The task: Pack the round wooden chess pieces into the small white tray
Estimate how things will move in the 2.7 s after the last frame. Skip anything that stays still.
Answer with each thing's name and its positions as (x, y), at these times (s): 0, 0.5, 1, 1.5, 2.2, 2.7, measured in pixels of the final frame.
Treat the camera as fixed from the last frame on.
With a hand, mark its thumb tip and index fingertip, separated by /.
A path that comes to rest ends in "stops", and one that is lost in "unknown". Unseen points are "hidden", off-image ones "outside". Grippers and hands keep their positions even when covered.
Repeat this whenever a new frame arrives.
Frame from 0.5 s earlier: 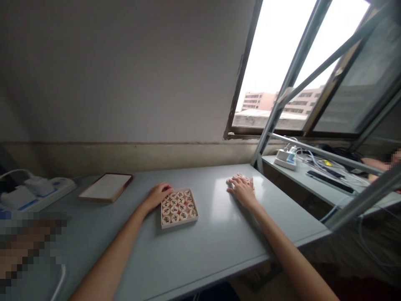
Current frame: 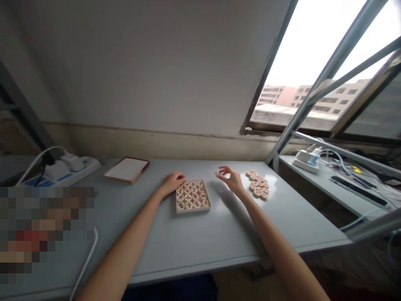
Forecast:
round wooden chess piece: (220, 172) (186, 179) (181, 185) (181, 185) (181, 185) hidden
round wooden chess piece: hidden hidden hidden hidden (219, 172) (182, 178)
left hand: (186, 178)/(186, 180) (184, 174)/(185, 178) (186, 178)/(187, 180) (186, 177)/(187, 179) (181, 181)/(185, 174) (161, 156)/(158, 160)
right hand: (218, 173)/(219, 168) (181, 185)/(179, 175) (213, 169)/(212, 166) (241, 173)/(244, 172) (224, 174)/(216, 172) (184, 182)/(183, 177)

